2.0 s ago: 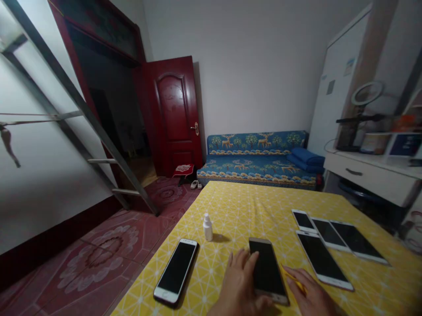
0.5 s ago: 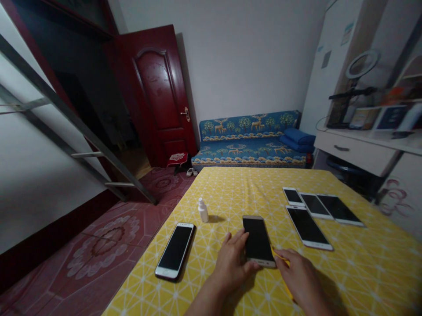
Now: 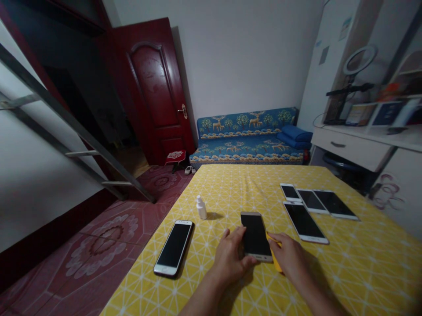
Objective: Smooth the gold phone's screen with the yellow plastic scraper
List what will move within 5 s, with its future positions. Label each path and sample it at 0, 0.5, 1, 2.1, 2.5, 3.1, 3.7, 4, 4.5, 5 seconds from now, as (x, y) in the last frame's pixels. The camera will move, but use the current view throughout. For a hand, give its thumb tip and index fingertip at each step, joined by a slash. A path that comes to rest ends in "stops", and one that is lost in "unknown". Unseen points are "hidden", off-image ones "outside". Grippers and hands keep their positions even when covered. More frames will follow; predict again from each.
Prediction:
yellow plastic scraper: (275, 253) (267, 228) (273, 242) (277, 254) (280, 252) (283, 248) (283, 248) (283, 247) (282, 248) (279, 250)
left hand: (258, 263)/(247, 229) (257, 261)/(247, 227) (256, 262)/(247, 227) (258, 259)/(248, 230) (260, 262)/(250, 235) (245, 251)/(251, 245) (245, 252)/(244, 230) (247, 251)/(244, 231) (249, 253)/(242, 236) (248, 251)/(241, 235)
right hand: (272, 238)/(265, 242) (264, 216)/(261, 221) (269, 229)/(262, 231) (271, 254)/(272, 253) (276, 250)/(275, 254) (280, 244)/(277, 245) (280, 243)/(277, 245) (280, 244)/(278, 247) (279, 244)/(277, 251) (272, 248)/(274, 249)

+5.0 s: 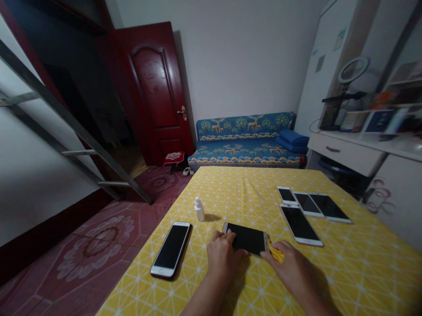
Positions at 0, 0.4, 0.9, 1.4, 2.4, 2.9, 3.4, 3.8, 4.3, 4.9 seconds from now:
gold phone: (245, 240) (245, 239) (245, 238) (247, 241) (265, 255) (264, 253) (255, 241) (249, 238) (249, 238) (247, 240)
left hand: (245, 254)/(238, 237) (244, 253)/(237, 240) (241, 248)/(240, 242) (247, 254)/(246, 255) (263, 298)/(267, 268) (264, 285)/(260, 254) (263, 276)/(253, 245) (260, 269)/(249, 242) (253, 265)/(250, 246) (251, 266)/(254, 254)
right hand: (268, 251)/(271, 251) (269, 253)/(272, 249) (273, 250)/(273, 252) (279, 245)/(277, 249) (282, 244)/(277, 238) (279, 244)/(275, 242) (271, 247)/(270, 251) (267, 250)/(268, 255) (266, 257)/(268, 249) (274, 249)/(272, 249)

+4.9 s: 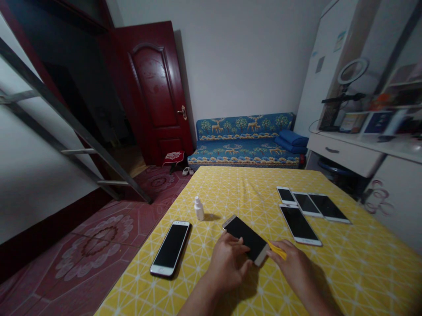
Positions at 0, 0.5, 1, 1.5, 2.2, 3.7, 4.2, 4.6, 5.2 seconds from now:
gold phone: (246, 240) (246, 243) (246, 244) (245, 243) (243, 242) (253, 245) (257, 248) stops
left hand: (250, 265)/(253, 253) (240, 258)/(246, 238) (241, 259)/(244, 239) (245, 255)/(243, 243) (245, 254)/(242, 244) (258, 268)/(260, 268) (260, 280)/(266, 275) (252, 272)/(253, 247) (248, 276)/(252, 247)
right hand: (273, 249)/(271, 248) (274, 247)/(271, 246) (274, 246)/(271, 246) (271, 247)/(271, 251) (266, 257)/(270, 248) (276, 247)/(273, 248) stops

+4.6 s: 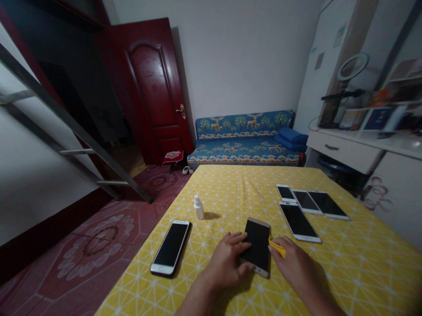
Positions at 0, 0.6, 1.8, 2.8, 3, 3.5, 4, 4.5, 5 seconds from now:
gold phone: (256, 246) (256, 244) (250, 236) (246, 233) (246, 233) (245, 237) stops
left hand: (252, 270)/(253, 244) (248, 274)/(252, 245) (255, 266)/(248, 241) (252, 258)/(246, 240) (251, 258)/(248, 243) (243, 257)/(246, 244) (240, 252)/(245, 237) (240, 249)/(244, 236) (244, 252)/(241, 240)
right hand: (276, 245)/(273, 245) (276, 245)/(272, 245) (268, 247)/(267, 249) (266, 251)/(266, 248) (268, 249)/(266, 247) (272, 246)/(270, 243) stops

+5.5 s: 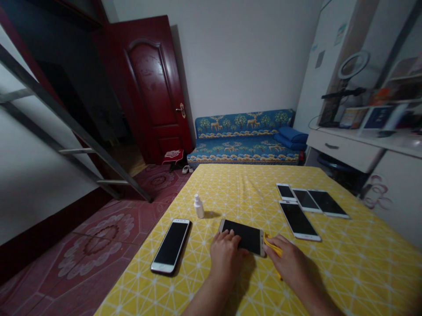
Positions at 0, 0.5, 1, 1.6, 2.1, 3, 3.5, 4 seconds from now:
gold phone: (243, 238) (242, 238) (240, 238) (241, 239) (241, 238) (243, 242) (244, 245) (246, 246)
left hand: (244, 250)/(241, 240) (240, 249)/(241, 232) (247, 253)/(239, 238) (245, 255)/(241, 238) (240, 250)/(241, 231) (252, 258)/(247, 238) (250, 261)/(248, 247) (251, 262)/(248, 251)

